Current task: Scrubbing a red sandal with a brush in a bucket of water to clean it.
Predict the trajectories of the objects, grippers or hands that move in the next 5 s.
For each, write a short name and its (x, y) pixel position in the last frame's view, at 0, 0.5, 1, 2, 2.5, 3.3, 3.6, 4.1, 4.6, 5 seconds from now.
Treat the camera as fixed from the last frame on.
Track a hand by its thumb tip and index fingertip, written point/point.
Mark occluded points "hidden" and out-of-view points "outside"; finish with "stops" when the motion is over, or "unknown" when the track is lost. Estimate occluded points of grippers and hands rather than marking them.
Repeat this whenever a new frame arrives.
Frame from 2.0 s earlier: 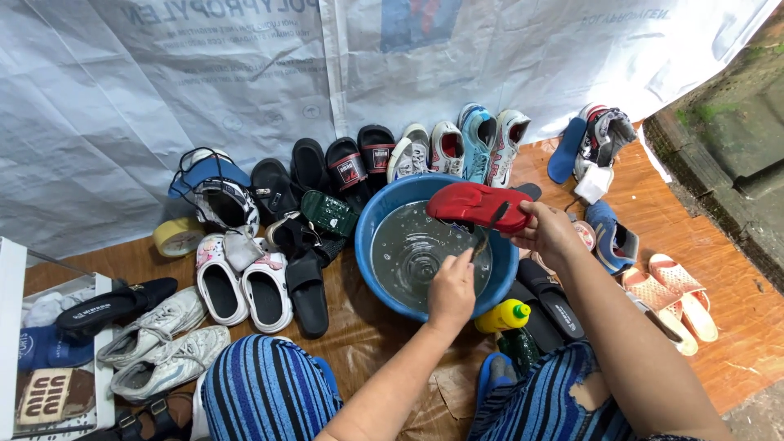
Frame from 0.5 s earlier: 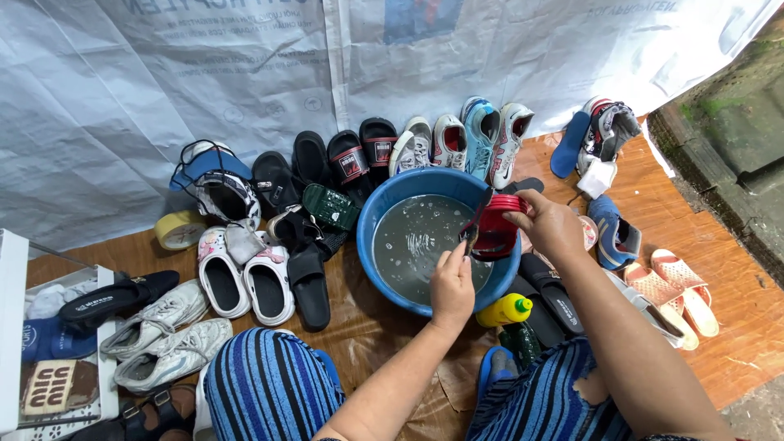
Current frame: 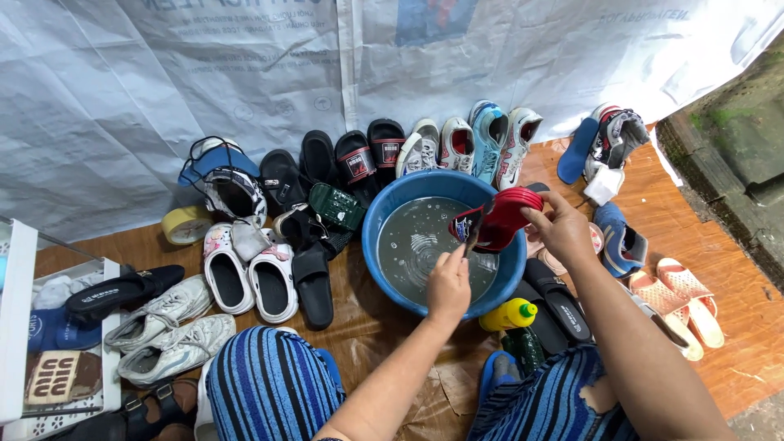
thin dark brush: (473, 230) (459, 228) (445, 230) (458, 234) (446, 232) (422, 240) (486, 219) (486, 220) (493, 227) (493, 226)
left hand: (463, 261)/(466, 245) (445, 253)/(448, 240) (434, 254)/(436, 244) (449, 256)/(449, 241) (436, 259)/(435, 249) (412, 261)/(411, 261) (466, 248)/(467, 234) (469, 251)/(468, 237) stops
right hand: (524, 209)/(531, 199) (528, 204)/(535, 193) (532, 202)/(540, 192) (523, 208)/(529, 195) (534, 204)/(540, 191) (541, 209)/(548, 212) (533, 212)/(541, 207) (523, 218)/(532, 211) (516, 223)/(530, 212) (515, 224)/(531, 213)

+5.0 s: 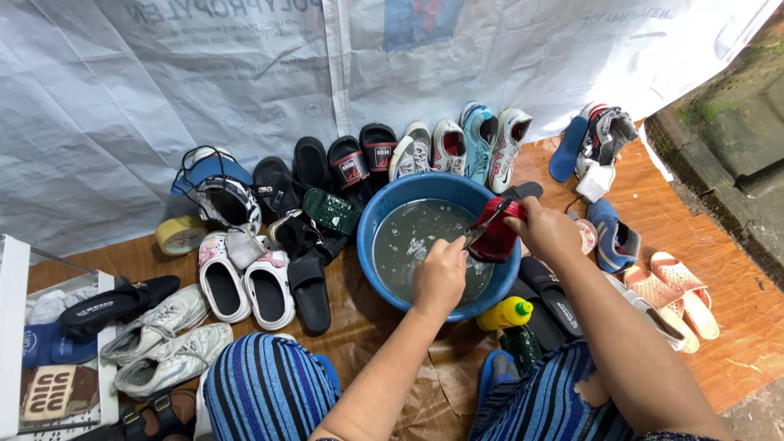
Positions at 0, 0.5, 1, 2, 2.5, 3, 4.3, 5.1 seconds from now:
red slide sandal: (497, 229) (488, 213) (494, 207) (494, 211) (497, 208) (503, 203) (505, 208) (500, 212)
thin dark brush: (486, 224) (461, 217) (442, 222) (447, 229) (444, 231) (446, 229) (444, 224) (441, 221)
left hand: (466, 255)/(464, 239) (445, 247)/(445, 235) (430, 249)/(429, 238) (434, 248)/(435, 235) (436, 249)/(436, 236) (439, 252)/(438, 236) (436, 253)/(435, 240) (430, 251)/(430, 240)
right hand: (509, 222)/(524, 211) (516, 207)/(531, 197) (531, 199)/(541, 193) (530, 201)/(539, 196) (535, 199)/(544, 195) (555, 188)/(554, 191) (562, 192)/(563, 194) (554, 195)/(558, 197)

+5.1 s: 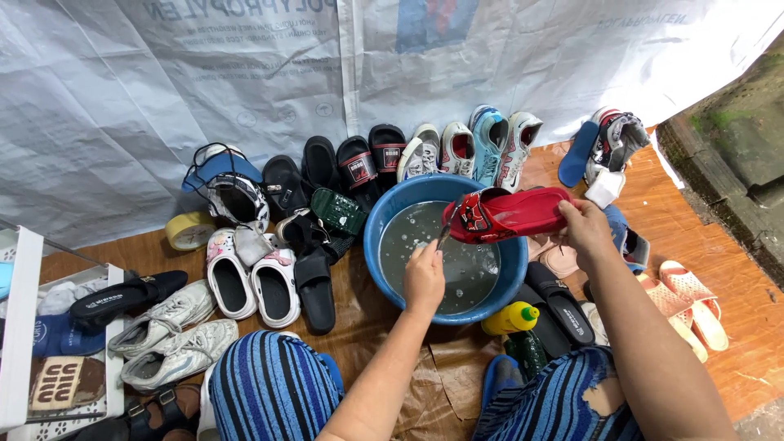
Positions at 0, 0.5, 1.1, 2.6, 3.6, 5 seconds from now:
thin dark brush: (450, 222) (459, 221) (466, 223) (474, 233) (449, 226) (473, 240)
left hand: (438, 252)/(438, 241) (449, 254)/(448, 239) (454, 258)/(452, 242) (460, 263)/(458, 247) (447, 263)/(443, 245) (461, 270)/(461, 253)
right hand: (564, 198)/(568, 200) (571, 194)/(573, 198) (570, 195)/(577, 197) (567, 200)/(573, 193) (558, 198)/(562, 201) (523, 227)/(533, 201)

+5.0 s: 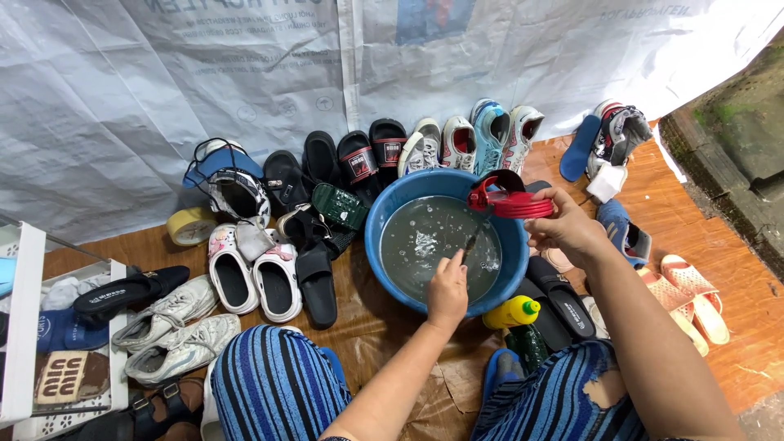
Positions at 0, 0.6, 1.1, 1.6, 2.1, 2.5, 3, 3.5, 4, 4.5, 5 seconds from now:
red slide sandal: (511, 200) (512, 228) (497, 211) (506, 209) (505, 217) (509, 212) (507, 207) (504, 201) (504, 202) (507, 197) (510, 209)
thin dark brush: (474, 236) (479, 246) (442, 227) (440, 250) (416, 253) (463, 218) (463, 218) (444, 219) stops
left hand: (462, 266)/(463, 249) (468, 269)/(469, 255) (435, 257)/(435, 247) (432, 269)/(429, 268) (414, 277)/(417, 282) (445, 247)/(445, 239) (448, 248)/(449, 240) (432, 245)/(433, 239) (425, 249)/(428, 246) (429, 247)/(432, 241) (430, 248)/(431, 238)
right hand: (525, 223)/(535, 197) (519, 224)/(531, 206) (529, 208)/(535, 200) (541, 207)/(546, 200) (538, 213)/(542, 204) (541, 209)/(546, 201) (541, 205)/(544, 196) (532, 212)/(539, 194) (532, 217)/(536, 195) (541, 206)/(550, 187) (569, 215)/(558, 194)

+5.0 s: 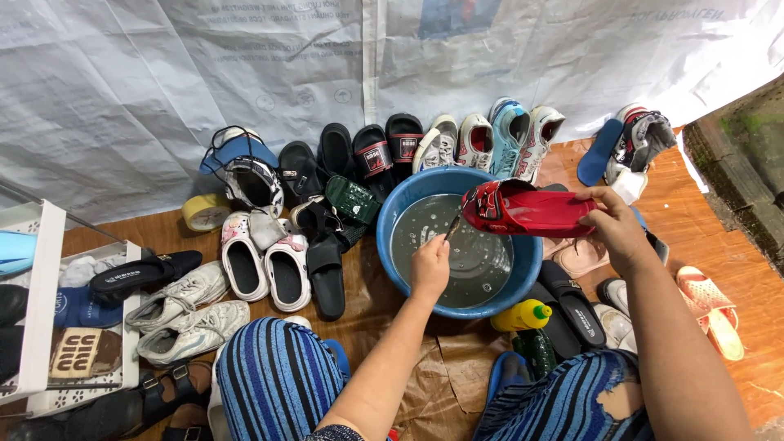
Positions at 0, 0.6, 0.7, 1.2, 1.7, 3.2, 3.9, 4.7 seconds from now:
red slide sandal: (529, 211) (528, 221) (528, 216) (526, 230) (541, 208) (541, 208) (539, 215) (538, 215)
thin dark brush: (458, 219) (465, 221) (466, 221) (472, 222) (476, 237) (471, 234) (477, 226) (475, 234)
left hand: (445, 247)/(447, 237) (451, 250)/(454, 240) (453, 252)/(455, 239) (454, 250)/(455, 240) (464, 257)/(466, 244) (459, 255)/(462, 245) (460, 255)/(464, 245) (459, 262)/(462, 251)
right hand: (591, 220)/(581, 198) (589, 219)/(576, 200) (590, 219)/(577, 198) (592, 226)/(573, 204) (602, 216)/(591, 193) (607, 216)/(596, 190) (598, 219)/(587, 188) (589, 221)/(583, 186)

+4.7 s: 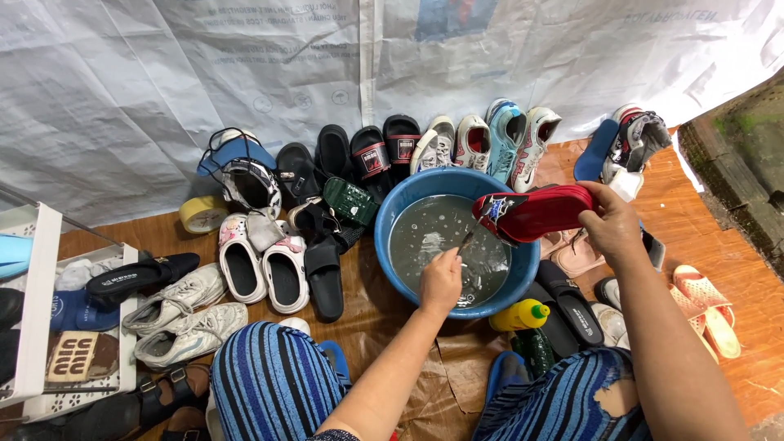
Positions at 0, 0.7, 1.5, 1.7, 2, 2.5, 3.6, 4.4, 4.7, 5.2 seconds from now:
red slide sandal: (534, 213) (533, 224) (541, 232) (541, 228) (538, 223) (535, 218) (534, 204) (530, 199) (531, 205) (516, 203)
thin dark brush: (472, 233) (487, 245) (432, 259) (438, 247) (487, 232) (479, 236) (473, 224) (457, 227) (463, 225) (452, 221)
left hand: (456, 261)/(459, 250) (477, 268)/(477, 258) (428, 280)/(427, 286) (433, 262)/(429, 264) (471, 256)/(471, 249) (469, 259)/(467, 250) (464, 253)/(461, 240) (453, 251)/(451, 234) (456, 252)/(453, 242) (447, 248)/(449, 242)
right hand: (585, 218)/(579, 184) (574, 223)/(561, 189) (578, 230)/(566, 200) (583, 227)/(570, 197) (581, 221)/(570, 188) (583, 218)/(575, 188) (588, 207)/(597, 185) (594, 203)/(598, 174) (590, 206)/(587, 179) (559, 236)/(558, 201)

